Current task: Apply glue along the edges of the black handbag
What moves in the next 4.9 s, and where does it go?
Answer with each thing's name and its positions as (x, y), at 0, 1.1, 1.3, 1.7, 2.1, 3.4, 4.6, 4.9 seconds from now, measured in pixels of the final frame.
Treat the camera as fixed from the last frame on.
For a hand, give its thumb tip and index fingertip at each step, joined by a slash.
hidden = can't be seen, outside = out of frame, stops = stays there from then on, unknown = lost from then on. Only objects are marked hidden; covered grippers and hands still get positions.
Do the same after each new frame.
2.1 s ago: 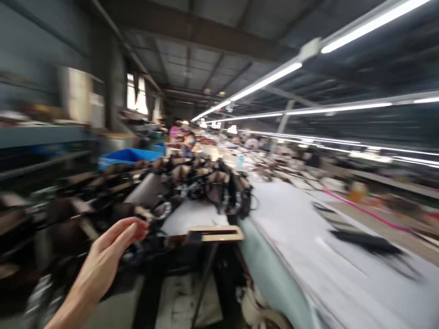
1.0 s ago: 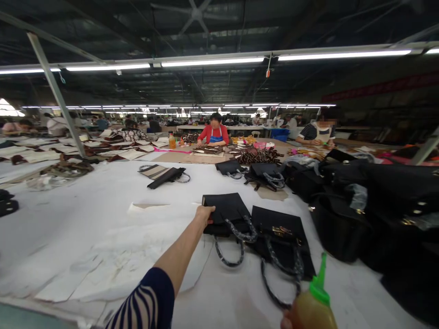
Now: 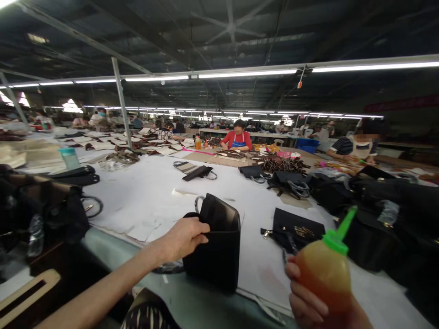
black handbag: (213, 245) (210, 244) (207, 248) (205, 244) (212, 247) (195, 252) outside outside
glue bottle with green nozzle: (324, 274) (259, 207) (259, 209) (258, 209) (258, 209) (265, 228) hidden (239, 237)
left hand: (206, 237)/(201, 244) (175, 212)/(175, 214) (158, 224)/(162, 222) (173, 198)/(173, 185) (207, 220)/(195, 207) (189, 198)/(188, 204) (161, 268)/(159, 269) (163, 270)/(161, 271)
right hand: (317, 278)/(298, 260) (261, 200)/(249, 201) (262, 203)/(250, 202) (259, 203)/(248, 201) (260, 203)/(247, 202) (265, 218)/(251, 221) unknown

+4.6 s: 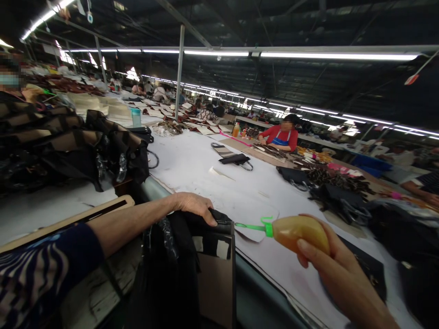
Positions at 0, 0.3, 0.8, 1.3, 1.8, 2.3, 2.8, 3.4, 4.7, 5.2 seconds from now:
black handbag: (191, 270) (192, 270) (192, 270) (191, 271) (187, 275) (186, 276) (189, 278) (190, 274) (204, 243) (234, 200)
glue bottle with green nozzle: hidden (300, 234) (295, 233) (290, 231) (285, 239) (286, 240) (286, 250) (283, 269) (282, 280) (296, 242)
left hand: (216, 228)/(210, 228) (217, 230)/(211, 231) (217, 232)/(211, 232) (216, 231)/(210, 231) (215, 229)/(209, 230) (218, 228)/(211, 228) (218, 226)/(211, 227) (219, 224)/(212, 226) (225, 208)/(218, 210) (254, 183)/(247, 182)

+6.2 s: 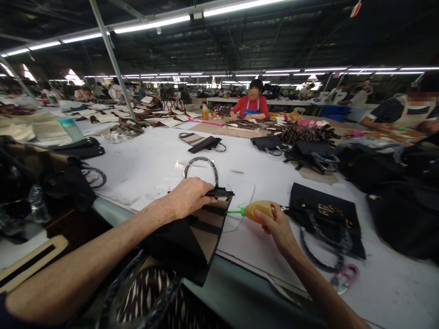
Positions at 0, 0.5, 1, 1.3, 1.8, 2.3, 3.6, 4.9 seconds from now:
black handbag: (191, 235) (188, 242) (186, 248) (184, 252) (185, 254) (182, 254) (184, 255) (185, 244)
glue bottle with green nozzle: (259, 212) (257, 217) (257, 221) (259, 222) (259, 229) (257, 233) (255, 273) (273, 292)
left hand: (213, 200)/(205, 200) (212, 207)/(205, 206) (210, 216)/(204, 214) (209, 220)/(203, 216) (207, 228)/(203, 223) (205, 231)/(200, 226) (204, 231)/(202, 225) (195, 213)/(195, 207)
right hand: (258, 210)/(261, 206) (256, 215)/(259, 209) (256, 220)/(258, 213) (257, 220)/(258, 216) (257, 227)/(258, 223) (255, 232)/(256, 227) (254, 272)/(254, 255) (274, 285)/(271, 278)

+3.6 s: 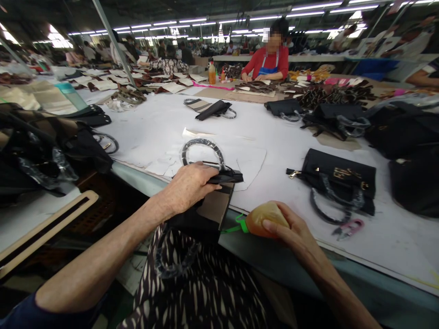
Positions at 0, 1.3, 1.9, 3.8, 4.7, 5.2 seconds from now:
black handbag: (200, 206) (200, 196) (200, 193) (203, 134) (193, 138) (203, 158)
glue bottle with green nozzle: (265, 221) (281, 235) (283, 246) (329, 215) (257, 193) hidden
white paper sheet: (209, 160) (209, 160) (209, 160) (209, 160) (205, 167) (199, 181)
left hand: (218, 186)/(215, 182) (209, 169)/(208, 166) (207, 162)/(204, 167) (229, 155)/(231, 154) (223, 143)/(226, 142) (241, 168)/(239, 167)
right hand: (265, 220)/(264, 208) (283, 229)/(279, 226) (284, 239)/(279, 235) (337, 216)/(310, 210) (267, 189)/(255, 185) unknown

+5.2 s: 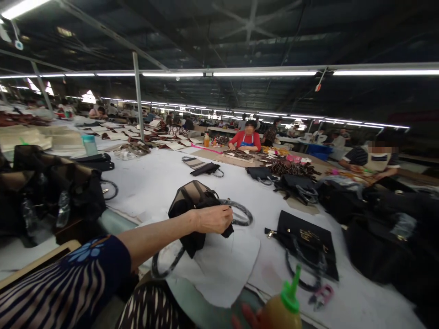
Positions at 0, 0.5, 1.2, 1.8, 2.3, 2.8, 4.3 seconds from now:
black handbag: (196, 213) (212, 229) (210, 242) (208, 237) (216, 220) stops
glue bottle with green nozzle: hidden hidden (282, 255) (283, 261) (290, 257) (270, 189) (255, 185)
white paper sheet: (195, 231) (189, 247) stops
left hand: (225, 224)/(224, 223) (233, 278)/(228, 273) (230, 230)/(219, 219) (229, 226)/(227, 231) (205, 221)/(206, 225) (205, 202)/(206, 208) (205, 203)/(201, 202)

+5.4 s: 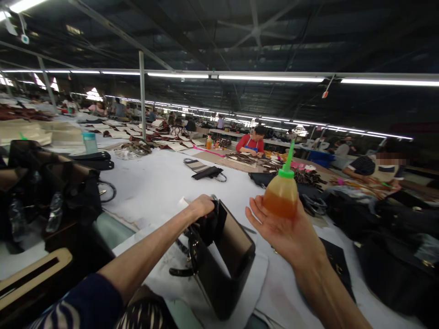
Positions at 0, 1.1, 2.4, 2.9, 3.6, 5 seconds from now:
black handbag: hidden (222, 257) (225, 257) (217, 254) (181, 311) (166, 323)
glue bottle with green nozzle: (281, 196) (270, 213) (281, 216) (297, 239) (314, 263) (292, 265)
right hand: (285, 195)/(267, 195) (281, 208)/(258, 212) (288, 214)/(269, 215) (299, 232)/(281, 231) (314, 266)/(317, 243) (294, 266)/(298, 242)

